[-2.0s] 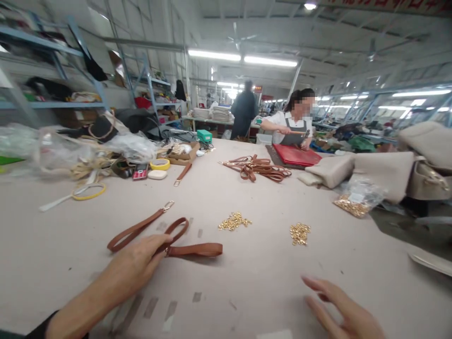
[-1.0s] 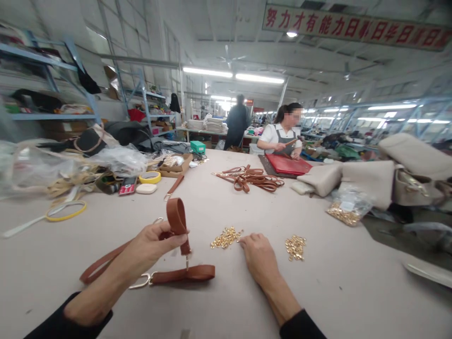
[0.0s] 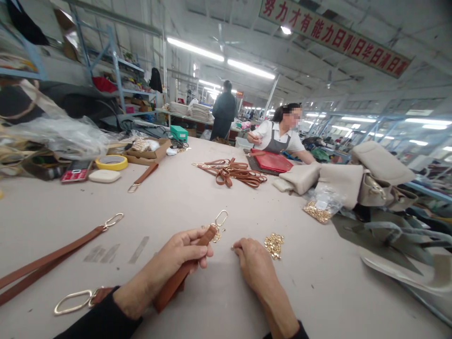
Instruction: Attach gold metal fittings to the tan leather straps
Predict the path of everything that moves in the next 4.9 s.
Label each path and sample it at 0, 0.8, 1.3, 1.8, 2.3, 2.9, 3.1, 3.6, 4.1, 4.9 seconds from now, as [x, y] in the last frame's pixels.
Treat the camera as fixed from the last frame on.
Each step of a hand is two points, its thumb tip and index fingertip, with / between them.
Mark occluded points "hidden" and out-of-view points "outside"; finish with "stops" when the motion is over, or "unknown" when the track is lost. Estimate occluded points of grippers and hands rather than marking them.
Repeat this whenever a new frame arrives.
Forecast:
tan leather loop strap with gold clasp: [187, 265] [192, 272] [194, 279] [202, 263] [197, 278] [193, 280] [196, 282] [193, 284] [192, 285] [208, 260]
left hand: [211, 250]/[215, 237] [217, 254]/[223, 245] [216, 255]/[224, 250] [216, 257]/[226, 246] [217, 252]/[222, 242] [215, 252]/[222, 243] [220, 258]/[226, 252] [219, 258]/[215, 259] [218, 256]/[216, 263] [215, 259]/[222, 264]
right hand: [239, 248]/[235, 250] [225, 246]/[226, 245] [218, 252]/[217, 253] [217, 253]/[225, 254] [244, 246]/[245, 238] [275, 260]/[263, 250] [275, 262]/[264, 249] [273, 257]/[268, 248] [269, 260]/[264, 255] [227, 260]/[222, 268]

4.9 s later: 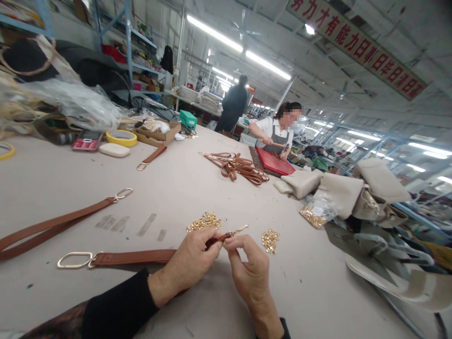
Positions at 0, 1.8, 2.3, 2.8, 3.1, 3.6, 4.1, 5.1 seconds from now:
tan leather loop strap with gold clasp: [214, 243] [250, 274] outside hidden hidden hidden hidden hidden
tan leather loop strap with gold clasp: [60, 223] [60, 223] [60, 223] [97, 219] [207, 247] [203, 252] [206, 261] [210, 257]
left hand: [221, 242]/[227, 248] [193, 222]/[198, 209] unknown
right hand: [232, 245]/[228, 251] [263, 259]/[257, 254] outside outside [246, 245]/[241, 240] [240, 234]/[236, 240] [229, 240]/[226, 244] [231, 239]/[236, 242]

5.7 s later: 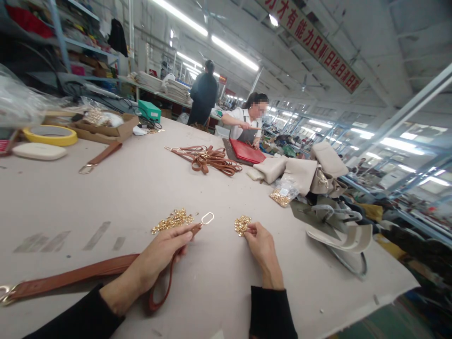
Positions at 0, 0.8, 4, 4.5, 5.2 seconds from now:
tan leather loop strap with gold clasp: [172, 259] [171, 269] [248, 308] outside hidden
tan leather loop strap with gold clasp: [74, 276] [74, 276] [74, 276] [74, 291] [74, 312]
left hand: [197, 231]/[200, 229] [202, 245]/[206, 242] [162, 239]/[164, 235] unknown
right hand: [248, 232]/[247, 228] [223, 229]/[228, 223] [276, 287]/[268, 283] outside [214, 272]/[206, 267]

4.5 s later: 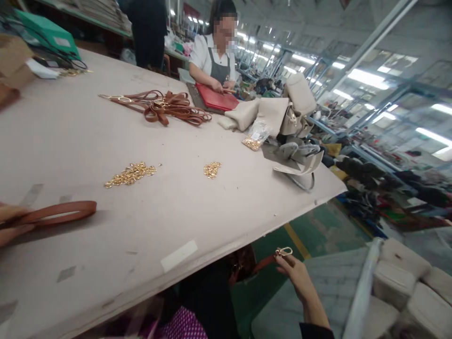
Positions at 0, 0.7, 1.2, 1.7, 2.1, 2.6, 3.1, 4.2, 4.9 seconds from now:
tan leather loop strap with gold clasp: outside [9, 263] outside [74, 201] [90, 198] [98, 200] [109, 198] [87, 203] [92, 205]
right hand: [277, 254]/[276, 250] [173, 205]/[165, 204] [104, 189]/[105, 190] [115, 163]/[122, 172] [116, 168]/[121, 170] [123, 173]/[128, 172] [144, 162]/[150, 163] [204, 166]/[201, 164] [203, 168]/[199, 167]

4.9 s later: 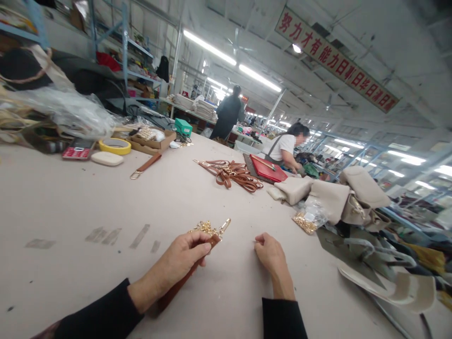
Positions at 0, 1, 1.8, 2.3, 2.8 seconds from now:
tan leather loop strap with gold clasp: [187, 269] [195, 244] [201, 241] [203, 240] [209, 236]
left hand: [212, 246]/[212, 249] [206, 241]/[212, 243] [212, 242]/[213, 245] [209, 240]/[211, 239] [211, 245]/[215, 231]
right hand: [260, 245]/[255, 241] [216, 241]/[211, 248] [213, 238]/[224, 224] [202, 241]/[198, 236] [211, 240]/[204, 236]

